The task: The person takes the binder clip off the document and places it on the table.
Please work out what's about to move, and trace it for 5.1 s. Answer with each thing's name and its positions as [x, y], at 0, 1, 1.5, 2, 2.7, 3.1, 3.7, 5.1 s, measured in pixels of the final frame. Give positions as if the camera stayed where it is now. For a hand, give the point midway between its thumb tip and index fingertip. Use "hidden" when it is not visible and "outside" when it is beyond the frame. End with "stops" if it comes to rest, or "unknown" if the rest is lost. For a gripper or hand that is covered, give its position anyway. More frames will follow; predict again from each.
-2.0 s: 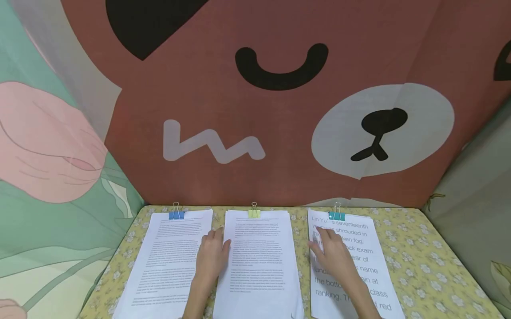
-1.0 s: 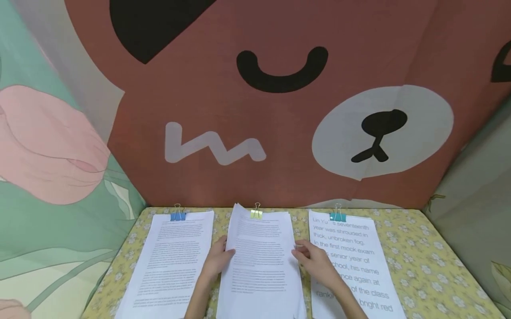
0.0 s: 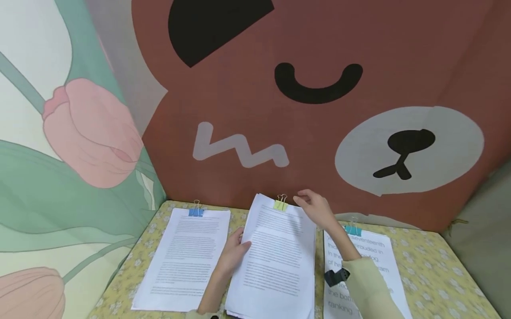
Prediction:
yellow binder clip: [280, 206] [284, 208] [286, 208] [287, 208] [288, 207] [292, 198] [299, 201] [307, 252]
right hand: [299, 197] [290, 195] [288, 197] [288, 198] [287, 199] [292, 190] [301, 191] [309, 239]

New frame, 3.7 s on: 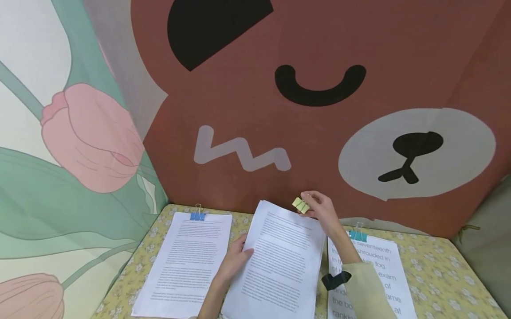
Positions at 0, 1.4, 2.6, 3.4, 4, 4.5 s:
yellow binder clip: [301, 206] [310, 258] [318, 266] stops
small-print paper stack: [279, 263] [272, 266] stops
left hand: [255, 242] [247, 243] [245, 245] [242, 244] [220, 234] [193, 243]
right hand: [304, 195] [312, 245] [317, 252] [314, 254] [311, 240] [263, 236]

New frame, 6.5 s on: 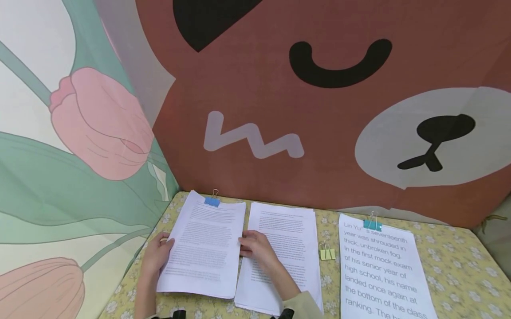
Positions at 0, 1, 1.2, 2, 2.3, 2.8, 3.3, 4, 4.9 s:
blue binder clip: [212, 201] [257, 179] [270, 181] [285, 189] [288, 191] [290, 194] [290, 194] [295, 198] [298, 191]
small-print paper stack: [204, 245] [259, 238] [274, 242] [294, 249] [289, 248] [288, 249] stops
left hand: [175, 239] [230, 232] [249, 230] [267, 231] [266, 230] [266, 232] [266, 232] [266, 234] [267, 237]
right hand: [241, 237] [293, 220] [309, 222] [327, 228] [341, 208] [314, 178] [297, 178] [295, 190] [299, 181]

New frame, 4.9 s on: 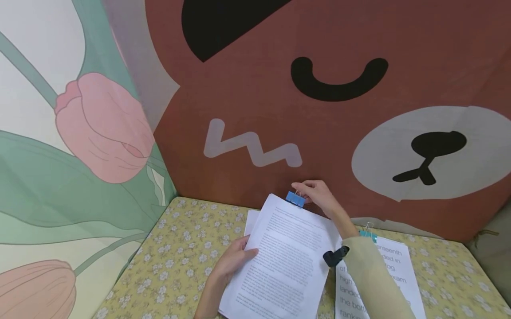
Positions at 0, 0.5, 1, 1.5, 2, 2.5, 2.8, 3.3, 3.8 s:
blue binder clip: [295, 199] [305, 196] [306, 196] [297, 201] [256, 228] [226, 256] stops
small-print paper stack: [282, 260] [280, 260] [273, 258] [253, 255] [199, 252] [186, 254] stops
left hand: [264, 245] [260, 244] [253, 242] [232, 238] [180, 235] [165, 236] [162, 237] [180, 229] [244, 227]
right hand: [297, 189] [307, 185] [308, 188] [299, 191] [257, 219] [228, 250] [229, 254] [234, 241] [282, 224]

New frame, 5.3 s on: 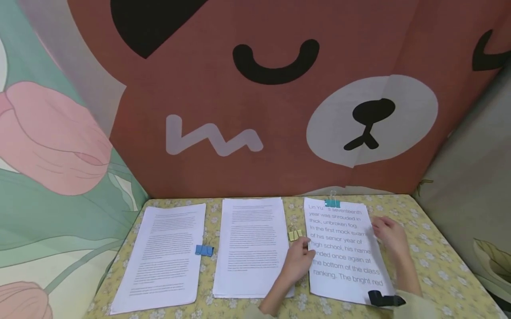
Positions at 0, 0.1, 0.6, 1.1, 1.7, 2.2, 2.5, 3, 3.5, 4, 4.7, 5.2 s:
teal binder clip: [332, 203] [332, 203] [332, 204] [333, 204] [333, 202] [333, 202] [334, 200] [332, 196] [317, 190] [312, 196] [313, 199] [316, 189]
large-print paper document: [346, 249] [346, 249] [345, 248] [346, 248] [346, 246] [345, 247] [346, 246] [343, 243] [318, 244] [304, 249] [298, 250] [298, 252]
left hand: [317, 244] [317, 244] [319, 252] [320, 252] [319, 250] [322, 253] [321, 252] [314, 249] [286, 244] [275, 251] stops
right hand: [378, 218] [382, 220] [383, 228] [377, 233] [378, 232] [377, 234] [378, 231] [382, 217] [359, 186] [317, 183] [311, 192] [319, 179]

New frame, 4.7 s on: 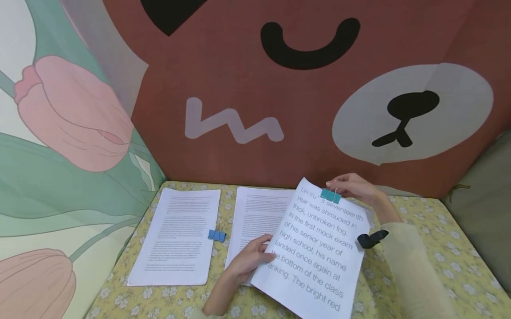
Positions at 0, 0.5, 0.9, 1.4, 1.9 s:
teal binder clip: [331, 196] [335, 185] [357, 183] [391, 198] hidden
large-print paper document: [315, 249] [314, 251] [326, 245] [357, 245] [364, 244]
left hand: [283, 248] [284, 249] [296, 243] [328, 243] [340, 247]
right hand: [330, 188] [339, 176] [364, 171] [394, 184] unknown

